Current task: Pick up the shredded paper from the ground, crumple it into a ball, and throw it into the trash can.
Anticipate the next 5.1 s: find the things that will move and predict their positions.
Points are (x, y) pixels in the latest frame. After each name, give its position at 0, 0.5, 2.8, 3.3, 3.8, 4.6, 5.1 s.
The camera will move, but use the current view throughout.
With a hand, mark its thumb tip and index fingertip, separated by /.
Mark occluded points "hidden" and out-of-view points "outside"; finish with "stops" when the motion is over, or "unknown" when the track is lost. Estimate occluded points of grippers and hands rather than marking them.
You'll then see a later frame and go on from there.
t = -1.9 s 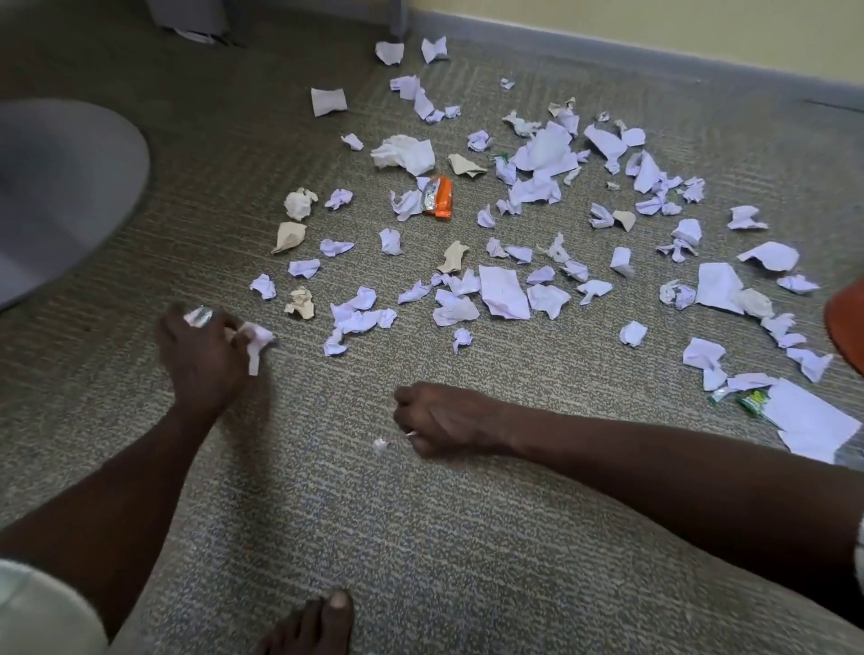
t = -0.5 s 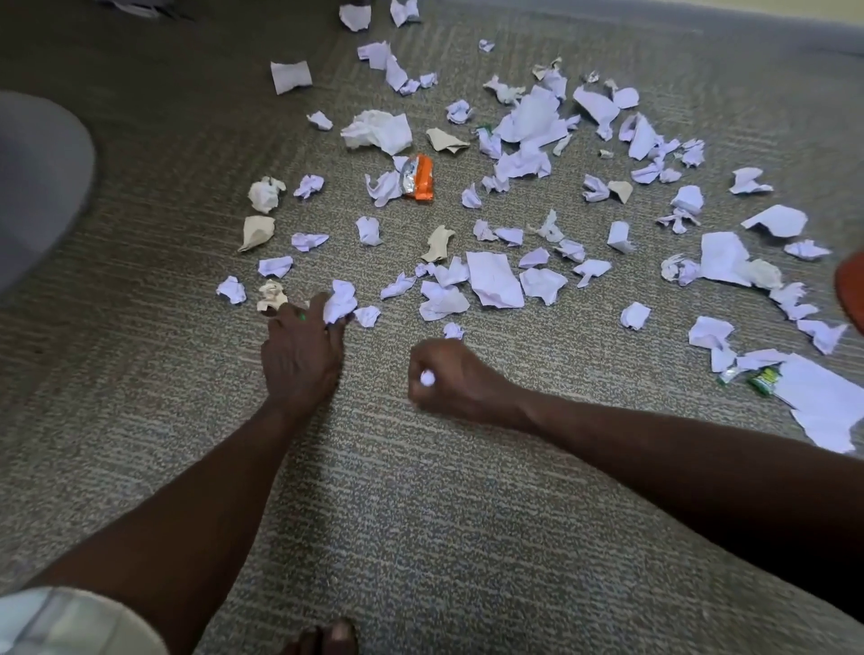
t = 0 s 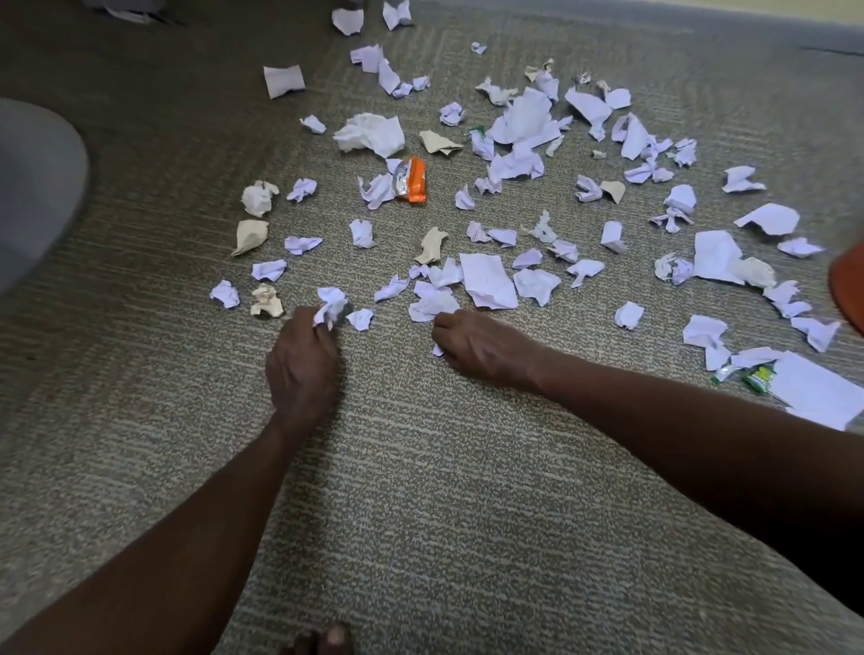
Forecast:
bunch of small white paper scraps: (329, 309) (381, 322) hidden hidden outside hidden hidden
left hand: (317, 320)/(312, 319) (367, 344)/(367, 326) unknown
right hand: (438, 337)/(446, 348) (461, 353)/(464, 359) unknown

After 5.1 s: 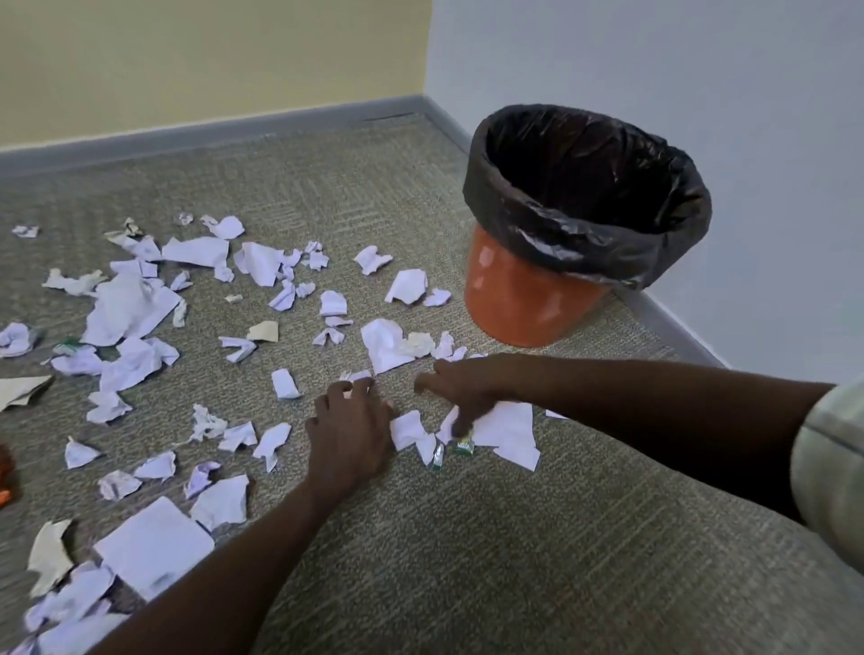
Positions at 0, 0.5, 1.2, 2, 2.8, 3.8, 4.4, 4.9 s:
bunch of white paper scraps with green wrapper: (493, 429) (467, 453) (474, 447) (505, 490) (501, 470) (563, 61) hidden hidden
left hand: (389, 404)/(368, 387) (435, 458)/(415, 420) (406, 437)/(411, 423) (427, 441)/(407, 412) (401, 419)/(401, 418) (537, 43)/(548, 17) (430, 176)/(436, 164) (390, 366)/(346, 329)
right hand: (457, 436)/(421, 384) (453, 452)/(429, 408) (469, 421)/(470, 417) (497, 488)/(498, 469) (494, 460)/(497, 452) (583, 31)/(595, 33) (551, 83)/(543, 89) (414, 291)/(410, 276)

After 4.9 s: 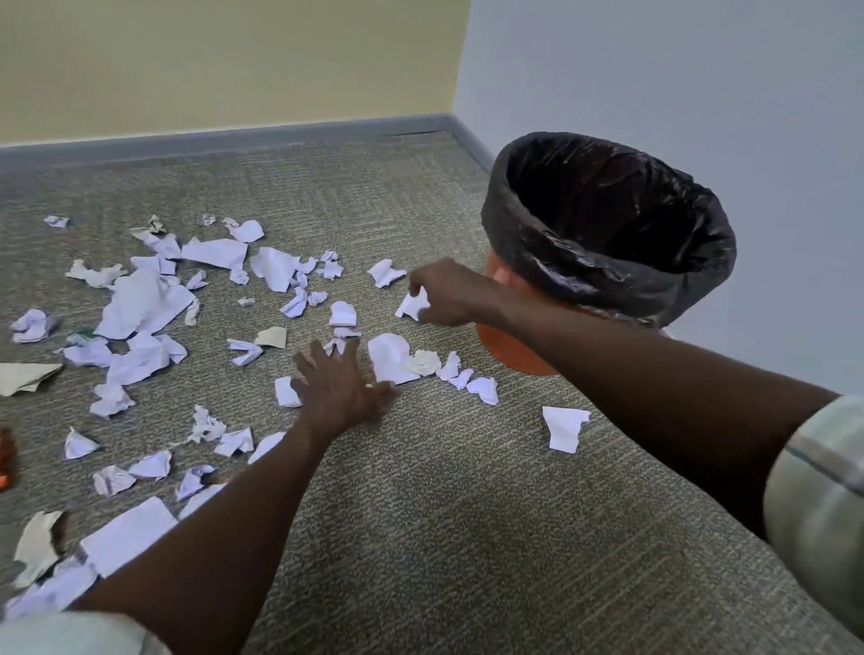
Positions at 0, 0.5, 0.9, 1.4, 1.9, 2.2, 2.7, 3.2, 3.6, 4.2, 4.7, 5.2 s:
bunch of white and cream paper scraps: (398, 359) (398, 359) (390, 354) (382, 354) (382, 321) (372, 273) (553, 100) hidden hidden hidden hidden hidden
left hand: (393, 383)/(353, 342) (361, 400)/(369, 372) (370, 377)/(374, 346) (398, 372)/(396, 362) (392, 352)/(366, 314) (367, 325)/(361, 295) (375, 345)/(379, 335) (382, 372)/(378, 357) (384, 406)/(385, 375) (374, 411)/(379, 420) (304, 402)/(289, 394) (284, 398)/(290, 392)
right hand: (424, 310)/(421, 294) (450, 408)/(453, 365) (455, 349)/(458, 339) (390, 359)/(395, 358) (368, 326)/(383, 322) (370, 293)/(374, 277) (548, 120)/(552, 102) (566, 143)/(598, 120) (413, 261)/(412, 250) (548, 441)/(552, 431) (493, 394)/(491, 388) (429, 317)/(433, 294)

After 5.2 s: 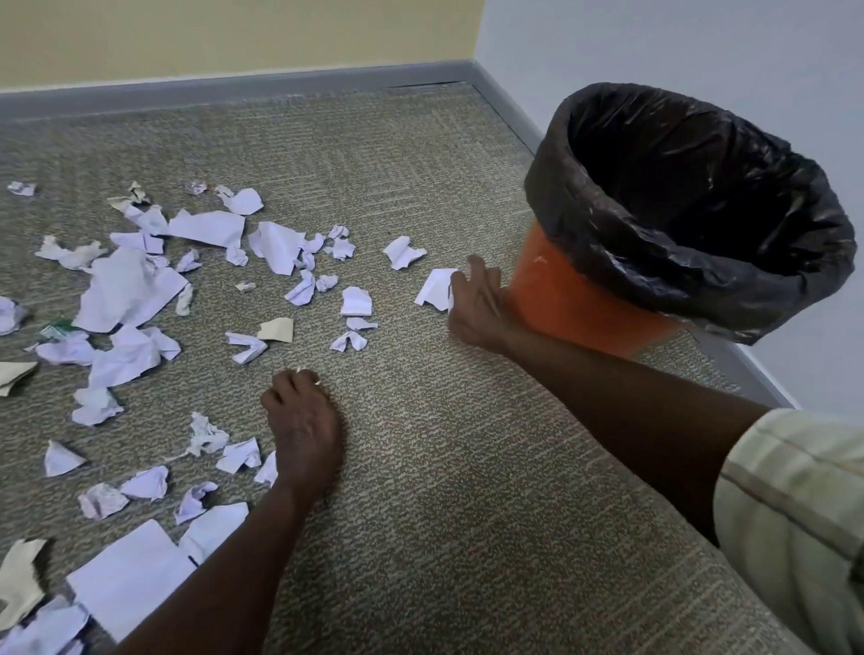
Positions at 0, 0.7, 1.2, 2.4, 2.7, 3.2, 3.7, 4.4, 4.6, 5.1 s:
bunch of torn white paper scraps: (437, 288) (366, 304) (359, 349) (483, 87) outside hidden hidden hidden hidden hidden
bunch of large white paper scraps: (131, 575) (131, 575) (131, 575) (131, 575) (131, 575) (131, 575) (131, 575) (131, 575) (139, 555) (171, 499)
left hand: (293, 402)/(299, 394) (323, 387)/(329, 394) (304, 369)/(325, 388) (432, 12)/(530, 70) outside/(531, 65) (515, 117)/(536, 170) (306, 333)/(314, 358) (226, 589)/(127, 503) (204, 564)/(132, 512) (165, 475)/(137, 520)
right hand: (456, 308)/(459, 280) (316, 337)/(337, 295) (355, 353)/(364, 345) (469, 87)/(459, 100) outside (683, 51)/(670, 66) (334, 319)/(331, 274) (224, 559)/(163, 441) (196, 562)/(133, 491) (217, 470)/(230, 464)

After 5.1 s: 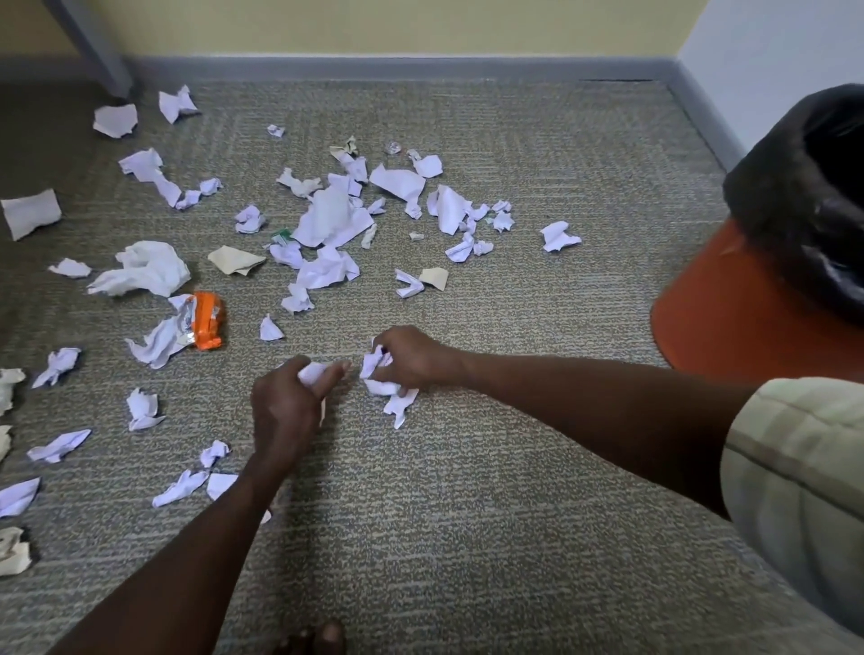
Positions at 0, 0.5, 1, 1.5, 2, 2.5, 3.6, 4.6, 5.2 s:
bunch of large white paper scraps: (351, 375) (391, 330) (513, 237) (737, 80) outside hidden hidden hidden hidden
bunch of crumpled white paper scraps: (209, 483) (209, 483) (209, 483) (209, 483) (209, 483) (209, 483) (209, 483) (209, 497) (294, 413)
left hand: (343, 360)/(316, 388) (367, 277)/(382, 301) (478, 204)/(529, 235) (687, 51)/(642, 95) (795, 107)/(770, 161) (704, 146)/(698, 192) (333, 403)/(313, 388) (274, 501)/(226, 457) (299, 387)/(307, 403)
right hand: (374, 371)/(383, 370) (390, 295)/(386, 305) (495, 232)/(484, 252) (728, 41)/(698, 76) outside outside (384, 420)/(364, 385) (267, 470)/(267, 456) (319, 391)/(322, 408)

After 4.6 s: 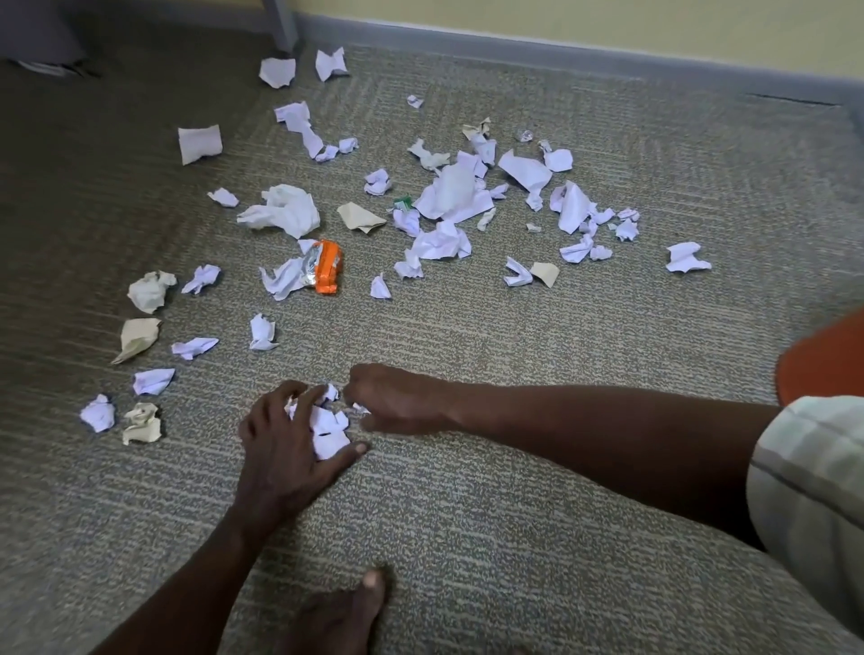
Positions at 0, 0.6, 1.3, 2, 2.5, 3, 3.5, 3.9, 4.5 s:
bunch of crumpled white paper scraps: (324, 424) (415, 370) (580, 274) outside hidden hidden hidden hidden hidden
bunch of crumpled white paper scraps: (440, 242) (440, 242) (440, 242) (440, 242) (440, 242) (440, 242) (440, 242) (452, 248) (497, 261)
left hand: (358, 445)/(323, 393) (401, 348)/(403, 364) (542, 249)/(581, 266) outside (849, 196)/(798, 248) (534, 281)/(491, 268) (477, 257)/(415, 224) (496, 260)/(451, 245) (498, 266)/(500, 258)
right hand: (360, 415)/(360, 403) (419, 356)/(417, 373) (539, 248)/(543, 268) outside outside (855, 115)/(857, 115) (575, 271)/(618, 219) (513, 270)/(559, 238) (537, 282)/(525, 281)

